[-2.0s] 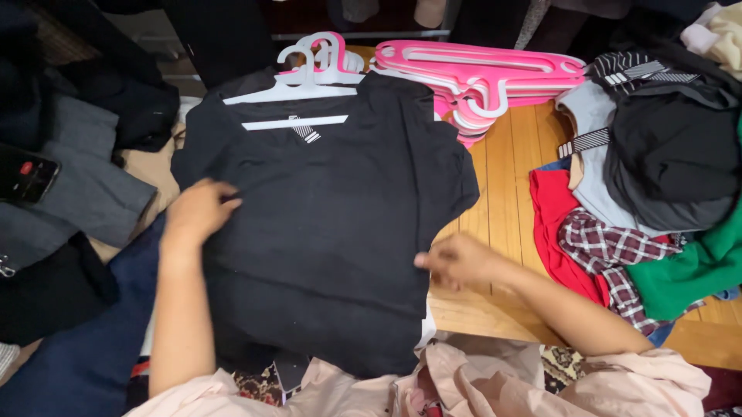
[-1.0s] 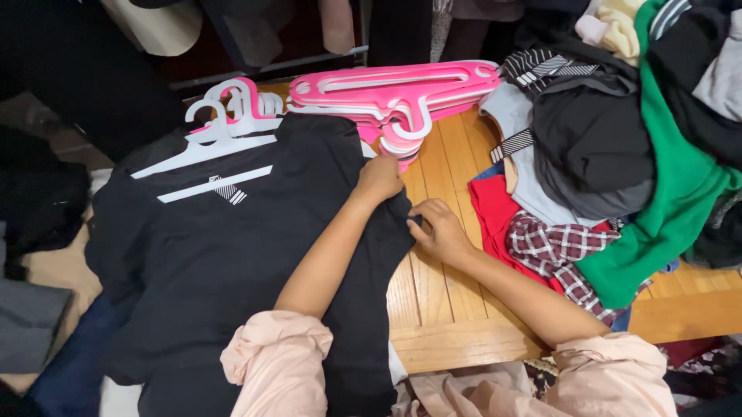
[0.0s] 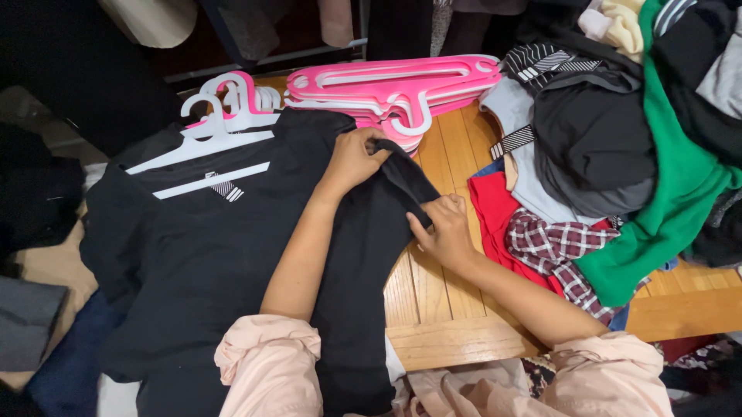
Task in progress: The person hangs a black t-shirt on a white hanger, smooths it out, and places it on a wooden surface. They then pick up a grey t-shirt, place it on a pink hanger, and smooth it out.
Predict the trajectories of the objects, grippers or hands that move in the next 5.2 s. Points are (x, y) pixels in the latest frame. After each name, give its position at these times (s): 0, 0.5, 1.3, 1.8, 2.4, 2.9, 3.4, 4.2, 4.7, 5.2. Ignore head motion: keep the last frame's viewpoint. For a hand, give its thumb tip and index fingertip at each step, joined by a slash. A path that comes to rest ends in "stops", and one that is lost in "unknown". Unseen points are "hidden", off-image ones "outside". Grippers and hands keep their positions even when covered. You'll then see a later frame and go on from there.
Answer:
black t-shirt: (243, 261) (263, 262) (269, 259) (258, 257) (192, 274) stops
grey t-shirt: (723, 72) (723, 72) (723, 72) (723, 72) (723, 72) (723, 72) outside outside outside (592, 235)
left hand: (385, 154)/(387, 139) (341, 117)/(357, 100) (196, 182)/(201, 172) (280, 190)/(275, 160) (341, 174)/(341, 145) (606, 151)/(623, 117) (703, 85)/(698, 52) (695, 73)/(678, 62) (606, 23)/(603, 33) (416, 106)/(416, 107)
right hand: (411, 216)/(419, 214) (405, 218)/(410, 199) (214, 288)/(212, 288) (241, 337)/(230, 312) (403, 279)/(405, 271) (655, 181)/(662, 169) outside outside (646, 234)/(651, 229) (434, 298)/(444, 301)

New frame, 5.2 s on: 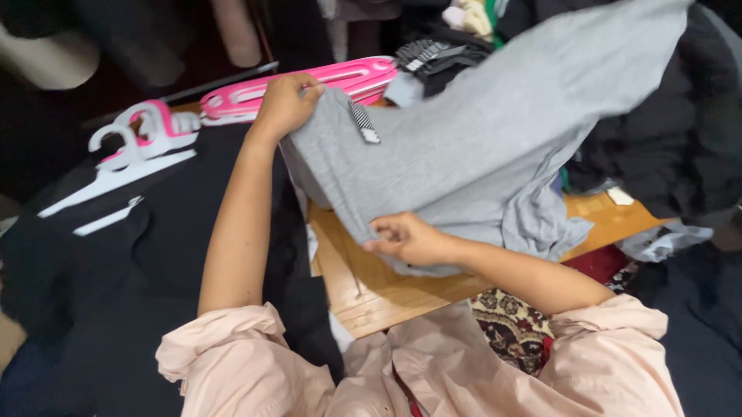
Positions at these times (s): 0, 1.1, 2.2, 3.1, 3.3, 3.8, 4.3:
grey t-shirt: (475, 162) (332, 244) (349, 237) stops
left hand: (321, 89)/(321, 91) (222, 170)/(215, 177) (244, 165)/(254, 163) (298, 139)/(305, 129) (313, 137)/(317, 128) (296, 112)/(299, 98) (282, 96)/(286, 87)
right hand: (364, 247)/(374, 247) (327, 170)/(318, 166) (341, 133)/(338, 121) (335, 141)/(335, 131) (337, 140)/(337, 131) (333, 140)/(333, 131) (333, 110)/(333, 101)

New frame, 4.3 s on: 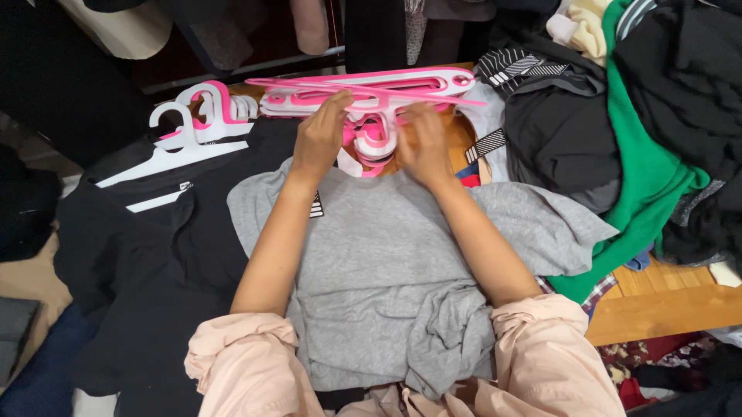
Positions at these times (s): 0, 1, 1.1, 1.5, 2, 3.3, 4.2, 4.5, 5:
pink plastic hanger: (365, 93) (395, 99) (406, 96) (432, 129) (451, 113) (451, 135) (408, 156) (382, 160) (391, 146)
left hand: (348, 109)/(353, 99) (300, 145)/(299, 147) (305, 159)/(302, 160) (291, 182)/(305, 168) (328, 177)/(330, 157) (291, 182)/(293, 184) (306, 175)/(311, 152) (313, 172)/(319, 148) (270, 187)/(252, 168)
right hand: (398, 127)/(400, 117) (436, 110)/(445, 106) (445, 111)/(453, 106) (467, 130)/(474, 122) (481, 123)/(491, 117) (471, 141)/(478, 137) (426, 157)/(432, 154) (406, 163)/(413, 161) (413, 151)/(420, 150)

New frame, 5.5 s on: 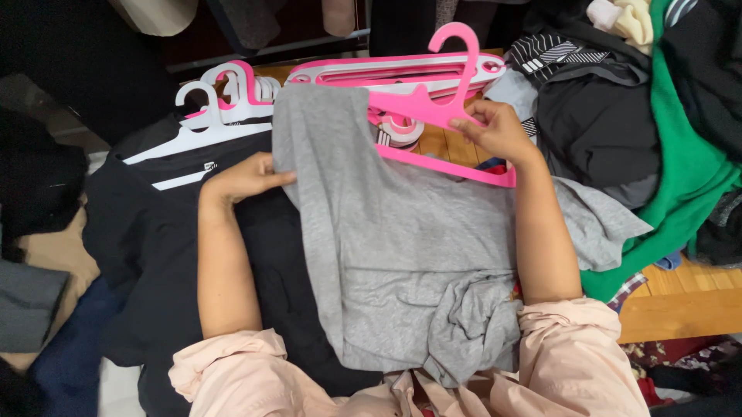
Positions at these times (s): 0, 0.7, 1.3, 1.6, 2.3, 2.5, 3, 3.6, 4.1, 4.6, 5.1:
grey t-shirt: (412, 243) (405, 242) (405, 248) (406, 252) (406, 245) (405, 244) (406, 254) stops
pink plastic hanger: (427, 112) (422, 128) (418, 134) (405, 143) (406, 135) (408, 135) (383, 157) (382, 158) (379, 161) (378, 170) (385, 165)
left hand: (302, 175)/(308, 171) (233, 130)/(224, 133) (317, 132)/(317, 138) (333, 135)/(333, 140) (283, 142)/(269, 122) (276, 134)/(279, 134) (338, 136)/(340, 136) (330, 170)/(324, 159) (335, 155)/(343, 150) (356, 167)/(360, 159) (368, 179)/(356, 123)
right hand: (454, 123)/(458, 124) (443, 135)/(446, 135) (441, 141)/(446, 141) (421, 147)/(427, 143) (420, 141)/(428, 139) (420, 142)/(429, 140) (395, 160)/(404, 155) (397, 161)/(407, 157) (392, 166)/(402, 159) (384, 175)/(392, 165) (388, 171)/(393, 160)

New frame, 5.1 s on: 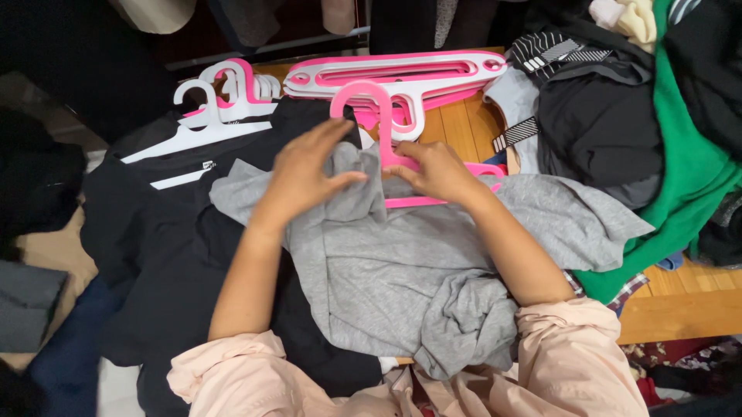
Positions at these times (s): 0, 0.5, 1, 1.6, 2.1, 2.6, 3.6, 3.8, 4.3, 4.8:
grey t-shirt: (406, 257) (407, 257) (405, 256) (405, 249) (401, 238) (403, 236) (405, 236) (405, 239) stops
pink plastic hanger: (385, 164) (375, 171) (378, 164) (361, 128) (322, 108) (319, 111) (352, 143) (361, 150) stops
left hand: (367, 178)/(355, 121) (350, 150)/(355, 145) (350, 164)/(331, 162) (340, 145)/(309, 142) (300, 129)/(269, 139) (292, 131)/(266, 140) (321, 155)/(298, 148) (331, 161)/(308, 155) stops
right hand: (388, 170)/(393, 159) (379, 183)/(383, 174) (382, 171)/(389, 155) (374, 174)/(374, 170) (414, 150)/(434, 175) (452, 151)/(444, 149) (473, 107)/(463, 97) (456, 121)/(447, 115) (450, 135)/(444, 133) (442, 138)/(437, 115)

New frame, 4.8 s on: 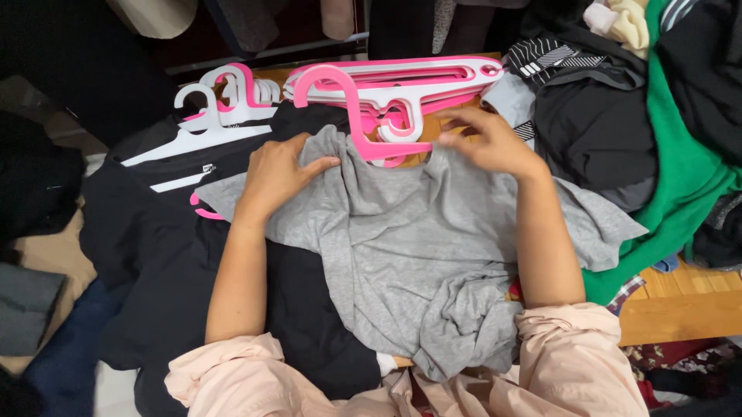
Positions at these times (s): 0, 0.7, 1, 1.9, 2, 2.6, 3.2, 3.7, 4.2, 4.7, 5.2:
pink plastic hanger: (365, 151) (375, 154) (374, 151) (383, 158) (383, 157) (413, 140) (411, 123) (398, 142) (410, 120) (412, 113) (374, 124)
left hand: (335, 164)/(313, 155) (345, 165)/(325, 155) (345, 164)/(324, 154) (358, 169)/(338, 154) (356, 169)/(338, 155) (307, 145)/(309, 143) (253, 171)/(250, 166) (325, 143)/(331, 146) (294, 128)/(287, 113) (271, 142)/(243, 106) (322, 143)/(313, 137)
right hand: (441, 141)/(437, 118) (423, 168)/(428, 152) (436, 151)/(440, 142) (396, 174)/(397, 149) (393, 174)/(394, 149) (426, 156)/(428, 136) (445, 141)/(449, 119) (432, 156)/(432, 135) (440, 137)/(448, 116) (450, 129)/(456, 107) (464, 119)/(469, 94)

